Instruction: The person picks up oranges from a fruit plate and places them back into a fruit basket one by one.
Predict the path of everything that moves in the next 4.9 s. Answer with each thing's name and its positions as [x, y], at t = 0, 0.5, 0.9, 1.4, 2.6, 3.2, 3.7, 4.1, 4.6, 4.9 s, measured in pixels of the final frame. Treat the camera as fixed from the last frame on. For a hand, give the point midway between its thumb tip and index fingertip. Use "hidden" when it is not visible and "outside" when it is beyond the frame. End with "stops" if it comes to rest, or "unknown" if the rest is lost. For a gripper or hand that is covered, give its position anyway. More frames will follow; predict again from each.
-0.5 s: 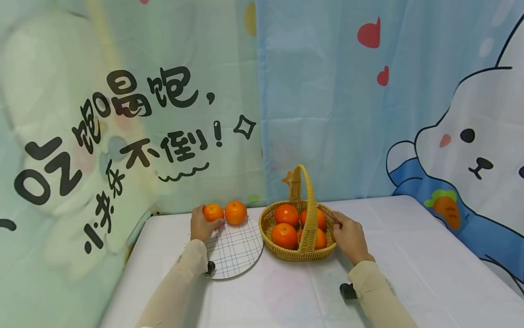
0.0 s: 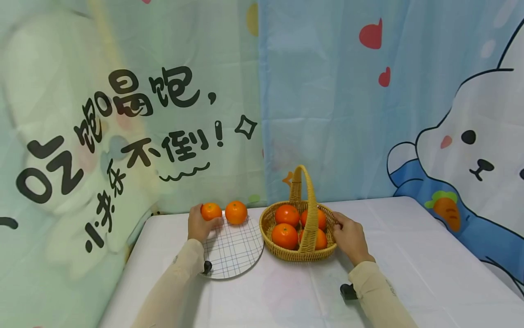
orange: [210, 212] [215, 199] [235, 196] [261, 200] [297, 210] [300, 213] stops
left hand: [232, 207] [237, 195] [254, 191] [280, 195] [314, 203] [316, 207] [314, 208] [311, 208] [304, 205] [298, 203]

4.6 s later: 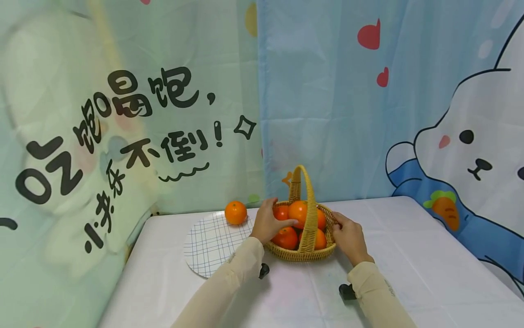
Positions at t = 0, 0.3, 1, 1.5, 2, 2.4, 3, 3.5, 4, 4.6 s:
left hand: [303, 205] [297, 202] [276, 197] [252, 200] [247, 209] [251, 209] [254, 209] [255, 209] [254, 207] [261, 202]

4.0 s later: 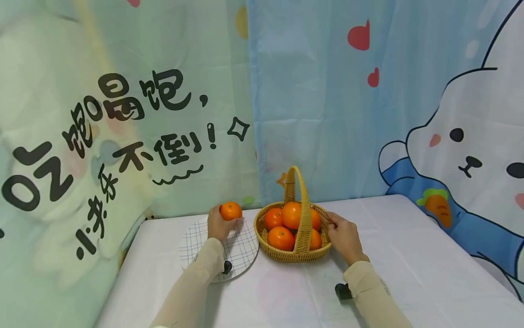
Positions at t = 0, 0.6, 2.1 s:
orange: [231, 212] [237, 207] [263, 216]
left hand: [250, 208] [256, 203] [281, 210]

